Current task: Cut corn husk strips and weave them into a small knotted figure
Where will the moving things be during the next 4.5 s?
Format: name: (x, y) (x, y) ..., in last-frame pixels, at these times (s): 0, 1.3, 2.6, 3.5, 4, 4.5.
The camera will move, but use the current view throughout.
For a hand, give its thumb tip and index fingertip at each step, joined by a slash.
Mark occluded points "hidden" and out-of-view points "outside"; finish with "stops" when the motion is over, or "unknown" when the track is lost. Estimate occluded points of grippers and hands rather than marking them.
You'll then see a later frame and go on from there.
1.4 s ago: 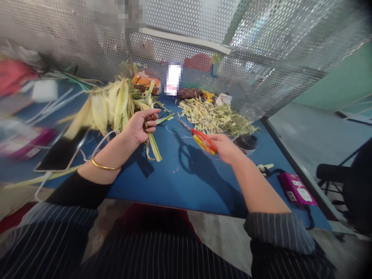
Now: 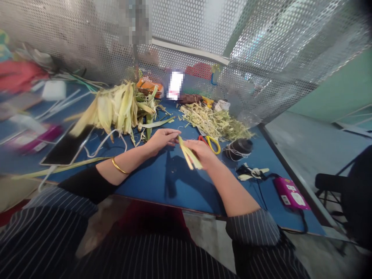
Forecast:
split corn husk strips: (186, 150) (182, 136) (184, 144) (183, 149) (182, 150) (175, 140)
left hand: (178, 135)/(183, 133) (184, 142)/(186, 145) (188, 148)/(186, 151) (188, 151)/(189, 153) (188, 154)/(189, 158) (177, 139)/(179, 139)
right hand: (183, 142)/(183, 148) (193, 136)/(193, 138) (188, 140)/(187, 141) (186, 140)/(188, 143) (184, 142)/(185, 142) (178, 156)/(176, 156)

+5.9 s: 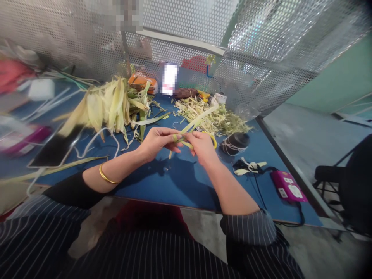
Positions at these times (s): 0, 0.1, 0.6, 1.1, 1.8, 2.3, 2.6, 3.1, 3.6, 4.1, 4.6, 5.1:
split corn husk strips: (178, 138) (179, 139) (175, 137) (181, 141) (183, 138) (176, 136) (174, 135) (177, 137) (178, 136) (180, 137) (187, 146) (188, 155)
left hand: (181, 137)/(184, 137) (181, 138)/(183, 139) (175, 131)/(176, 134) (183, 142)/(183, 144) (181, 137)/(189, 133) (180, 137)/(181, 133) (178, 135)/(176, 131) (179, 139)/(176, 134) (179, 140)/(175, 127) (181, 142)/(178, 126) (185, 147)/(188, 140) (185, 156)/(192, 151)
right hand: (183, 131)/(188, 143) (182, 132)/(187, 143) (184, 141)/(179, 139) (183, 135)/(185, 143) (191, 131)/(191, 138) (183, 137)/(186, 131) (191, 143)/(185, 140) (190, 135)/(193, 147) (185, 141)/(188, 147) (185, 138)/(187, 147) (189, 129)/(188, 135) (179, 138)/(182, 143)

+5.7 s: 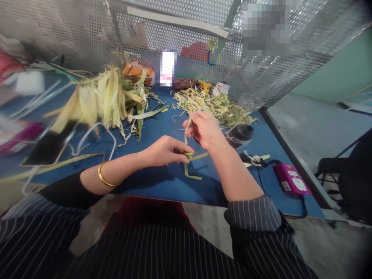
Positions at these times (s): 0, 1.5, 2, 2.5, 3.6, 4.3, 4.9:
split corn husk strips: (187, 155) (173, 123) (172, 128) (173, 128) (175, 128) (180, 136) (176, 134)
left hand: (189, 162)/(196, 155) (176, 126)/(178, 122) (174, 125)/(174, 121) (177, 129)/(174, 128) (176, 125)/(174, 126) (183, 135)/(180, 140) (176, 127)/(177, 133)
right hand: (189, 111)/(189, 120) (170, 137)/(169, 139) (165, 148)/(169, 157) (180, 134)/(181, 140) (185, 132)/(182, 136) (185, 128)/(186, 136) (181, 136)/(184, 141)

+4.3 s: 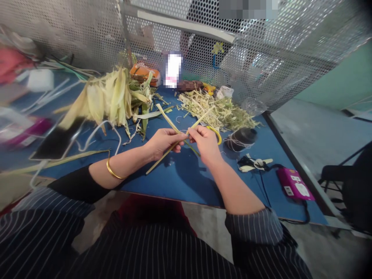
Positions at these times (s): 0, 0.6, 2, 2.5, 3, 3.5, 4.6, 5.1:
split corn husk strips: (184, 136) (181, 133) (176, 128) (187, 158) (176, 137) (173, 132) (182, 132) (183, 135)
left hand: (187, 135)/(184, 140) (181, 127)/(182, 133) (180, 130)/(178, 128) (192, 159)/(188, 165) (180, 133)/(179, 138) (179, 128)/(176, 133) (182, 131)/(182, 128) (184, 138)/(185, 135)
right hand: (190, 129)/(191, 137) (185, 136)/(188, 141) (182, 140)/(184, 147) (181, 139)/(183, 141) (182, 144)/(179, 143) (169, 152)/(165, 145) (186, 133)/(185, 138) (188, 135)/(185, 135)

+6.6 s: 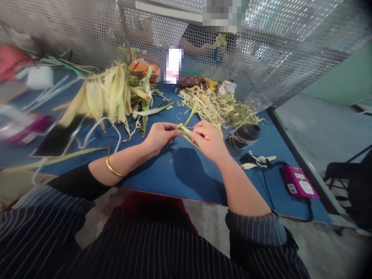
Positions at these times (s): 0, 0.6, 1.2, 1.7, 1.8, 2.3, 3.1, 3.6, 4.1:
split corn husk strips: (183, 129) (189, 144) (191, 148) (188, 141) (189, 141) (181, 134) (179, 128) (177, 131) (176, 128)
left hand: (184, 133)/(183, 131) (187, 144)/(187, 149) (190, 150)/(190, 153) (190, 144)/(191, 147) (190, 144)/(188, 150) (185, 134)/(182, 137) (180, 131)/(180, 130) (179, 131)/(179, 130) (180, 125)/(179, 129)
right hand: (192, 133)/(194, 144) (187, 133)/(189, 139) (205, 119)/(203, 120) (195, 122)/(195, 131) (199, 121)/(197, 129) (187, 140)/(191, 146) (177, 144)/(176, 146) (170, 152)/(168, 155) (185, 134)/(187, 137)

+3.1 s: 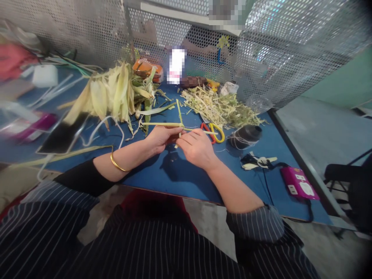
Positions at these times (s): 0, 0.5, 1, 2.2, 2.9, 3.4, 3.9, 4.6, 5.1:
split corn husk strips: (181, 127) (180, 130) (179, 127) (185, 134) (191, 149) (186, 134) (186, 135) (182, 127) (184, 128)
left hand: (182, 130)/(183, 129) (182, 130)/(181, 129) (182, 125)/(181, 129) (188, 128)/(188, 138) (195, 153)/(191, 159) (188, 127)/(190, 138) (188, 133)/(189, 137) (185, 126)/(184, 130) (185, 131)/(187, 128)
right hand: (179, 143)/(178, 145) (172, 151)/(170, 154) (187, 134)/(189, 136) (199, 122)/(197, 135) (189, 127)/(189, 134) (197, 123)/(194, 135) (196, 124)/(194, 130) (198, 130)/(195, 131) (177, 139)/(178, 148)

